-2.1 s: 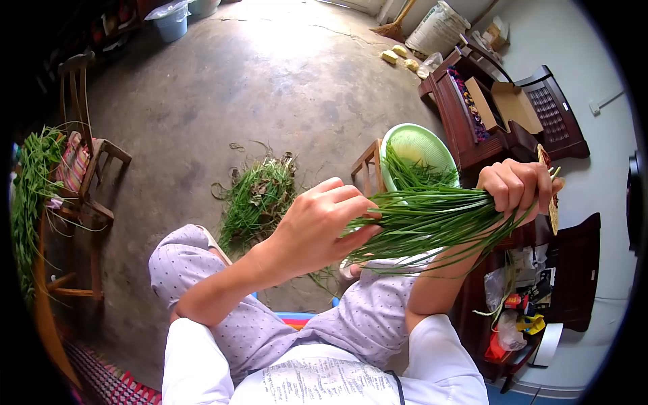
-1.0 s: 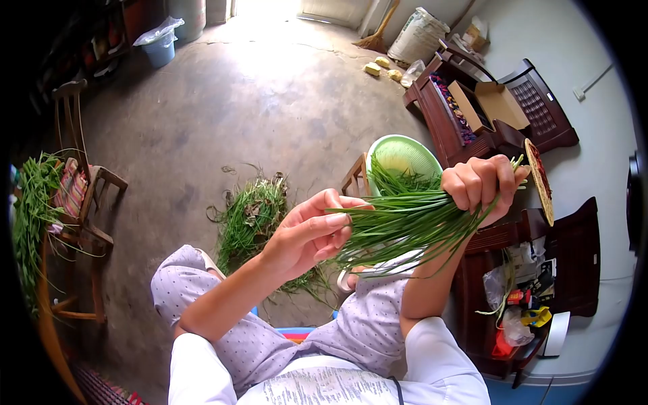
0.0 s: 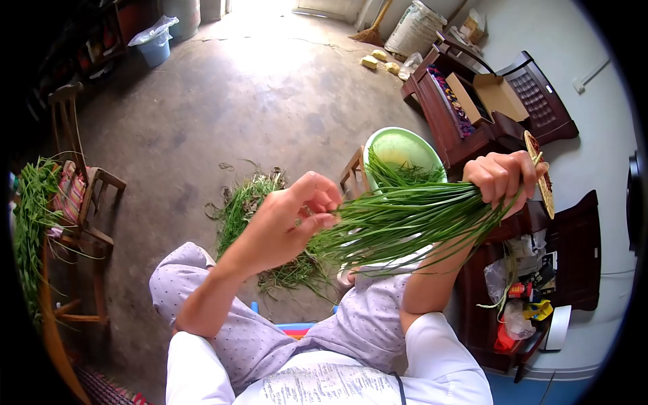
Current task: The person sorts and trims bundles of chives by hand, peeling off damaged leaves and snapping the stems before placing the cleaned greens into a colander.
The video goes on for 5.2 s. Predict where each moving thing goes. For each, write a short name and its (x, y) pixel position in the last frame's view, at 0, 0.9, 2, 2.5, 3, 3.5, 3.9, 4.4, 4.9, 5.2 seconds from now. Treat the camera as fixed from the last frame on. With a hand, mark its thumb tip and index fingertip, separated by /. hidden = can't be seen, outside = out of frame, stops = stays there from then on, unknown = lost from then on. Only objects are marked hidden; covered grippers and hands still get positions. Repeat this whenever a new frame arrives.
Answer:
bunch of trimmed green chives: (420, 216) (415, 205) (395, 190) (335, 204) (337, 209) (366, 197) (373, 185) (380, 170) stops
left hand: (332, 219)/(332, 200) (346, 229)/(354, 217) (332, 202)/(317, 141) (349, 224)/(354, 217) (325, 185)/(365, 210) (311, 178)/(362, 212) (307, 186)/(330, 195) (338, 219)/(345, 204) (342, 210)/(355, 201) (341, 203)/(348, 197)
right hand: (544, 167)/(528, 193) (536, 154)/(528, 175) (449, 125)/(418, 148) (348, 129)/(341, 153) (385, 115)/(376, 137) (444, 120)/(441, 133) (446, 123)/(445, 135) stops

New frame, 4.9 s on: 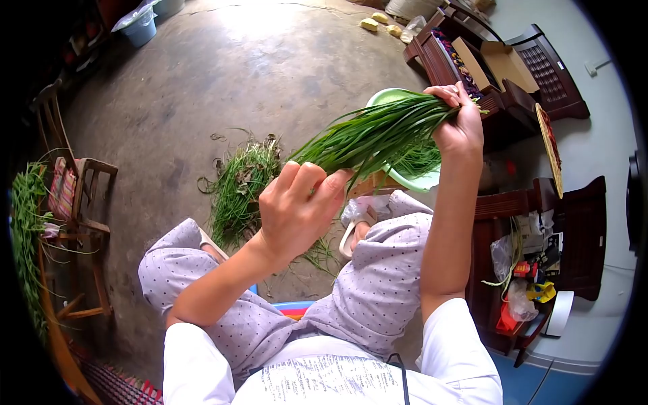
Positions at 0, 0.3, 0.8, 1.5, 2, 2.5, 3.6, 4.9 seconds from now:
bunch of trimmed green chives: (383, 132) (385, 131) (392, 128) (395, 172) (373, 180) (368, 189) (400, 170) (424, 135)
left hand: (334, 183)/(349, 173) (333, 175)/(340, 168) (334, 185)/(339, 185) (309, 200)/(309, 194) (321, 201)/(323, 191) (309, 194)/(305, 187) (248, 143)/(254, 144) (303, 180)/(316, 177)
right hand: (460, 81)/(460, 93) (461, 81)/(461, 94) (469, 84)/(470, 98) (471, 85)/(473, 106) (444, 78)/(449, 102) (440, 74)/(446, 99) (517, 68)/(516, 99) (526, 65)/(528, 87)

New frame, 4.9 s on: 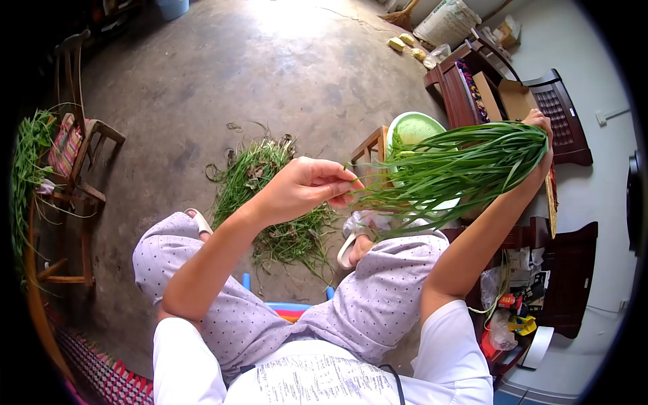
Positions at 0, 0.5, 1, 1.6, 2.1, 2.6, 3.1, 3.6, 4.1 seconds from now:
bunch of trimmed green chives: (461, 164) (468, 166) (470, 168) (464, 162) (465, 162) (473, 170) (478, 171) (462, 160) (466, 166)
left hand: (348, 185)/(357, 184) (347, 185)/(366, 161) (352, 178)/(362, 189) (319, 148)/(337, 151) (359, 188)/(362, 187) (323, 165)/(330, 164) (335, 162)/(338, 156) (383, 192)/(387, 188) (381, 192)/(385, 184)
right hand: (550, 118)/(547, 136) (552, 123)/(548, 142) (552, 125)/(549, 145) (548, 121)/(547, 142) (546, 124)/(547, 144) (558, 143)/(554, 154) (560, 147)/(556, 164) (545, 127)/(541, 149) (549, 128)/(544, 152)

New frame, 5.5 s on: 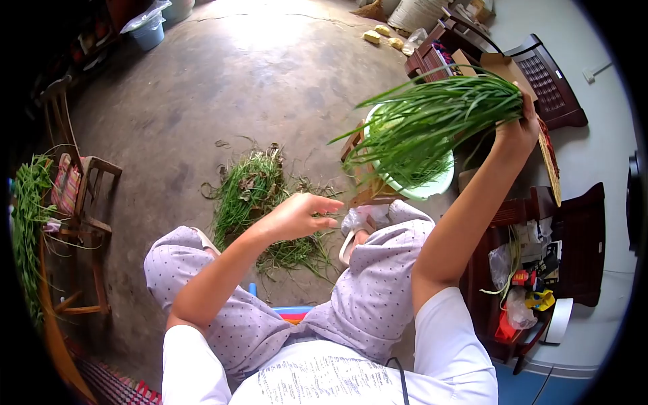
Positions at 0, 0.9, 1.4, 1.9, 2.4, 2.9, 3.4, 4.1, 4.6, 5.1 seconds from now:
bunch of trimmed green chives: (435, 114) (431, 107) (425, 106) (421, 105) (426, 107) stops
left hand: (335, 218)/(343, 197) (349, 204)/(360, 200) (378, 219)/(386, 185) (380, 210)/(390, 204) (377, 215)/(386, 213) (367, 228)/(378, 217) (355, 189)/(352, 167) (347, 182)/(352, 189) (345, 191)/(345, 181) (356, 186)/(362, 184)
right hand: (526, 93)/(529, 117) (523, 87)/(523, 112) (520, 87)/(519, 109) (516, 83)/(518, 105) (520, 86)/(521, 109) (525, 91)/(526, 114) (524, 87)/(526, 111) (524, 89)/(525, 113) (524, 86)/(524, 110) (520, 85)/(521, 110)

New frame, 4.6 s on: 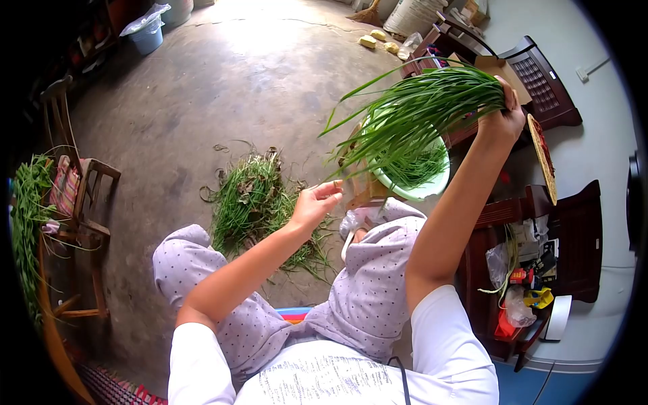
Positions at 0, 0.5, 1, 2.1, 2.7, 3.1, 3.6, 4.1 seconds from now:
bunch of trimmed green chives: (420, 109) (420, 110) (435, 121) (403, 162) stops
bunch of untrimmed chives: hidden hidden hidden hidden (234, 199) (246, 190) (236, 190) (226, 194)
left hand: (342, 191)/(341, 182) (351, 186)/(358, 185) (327, 223)/(329, 212) (285, 237)/(283, 239) (238, 183)/(227, 180) (253, 174)/(239, 174) (244, 177)/(244, 175) (227, 179)/(223, 180)
right hand: (512, 86)/(513, 109) (508, 85)/(509, 109) (535, 90)/(529, 103) (380, 154)/(380, 140) (308, 218)/(300, 209) (309, 208)/(303, 199) (291, 210)/(287, 207) (257, 167)/(252, 175)

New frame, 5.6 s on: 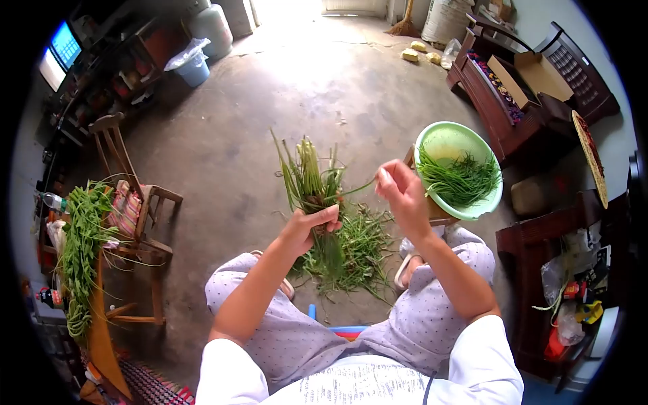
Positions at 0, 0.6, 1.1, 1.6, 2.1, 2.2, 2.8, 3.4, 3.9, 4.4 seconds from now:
bunch of untrimmed chives: (317, 208) (321, 211) (294, 207) (327, 206) (320, 206) (319, 206) (322, 205) (330, 211) (327, 209) (324, 209)
single chive stalk: (356, 189) (359, 187) (393, 189) (361, 206) (358, 205) (365, 197) (360, 204) (359, 211) (360, 210) hidden
left hand: (332, 205)/(338, 198) (331, 206)/(336, 205) (310, 202)/(307, 198) (357, 215)/(346, 215) (352, 219)/(339, 212) (349, 220)/(336, 213) (353, 221)/(339, 217) (351, 219)/(347, 215) (356, 224)/(345, 216) (353, 224)/(343, 215)
right hand: (371, 183)/(367, 172) (386, 166)/(374, 167) (417, 154)/(408, 158) (367, 185)/(363, 192) (369, 198)/(370, 199) (378, 187)/(379, 189) (361, 211)/(360, 199) (363, 212)/(365, 209) (364, 212)/(369, 211) (392, 176)/(389, 185)

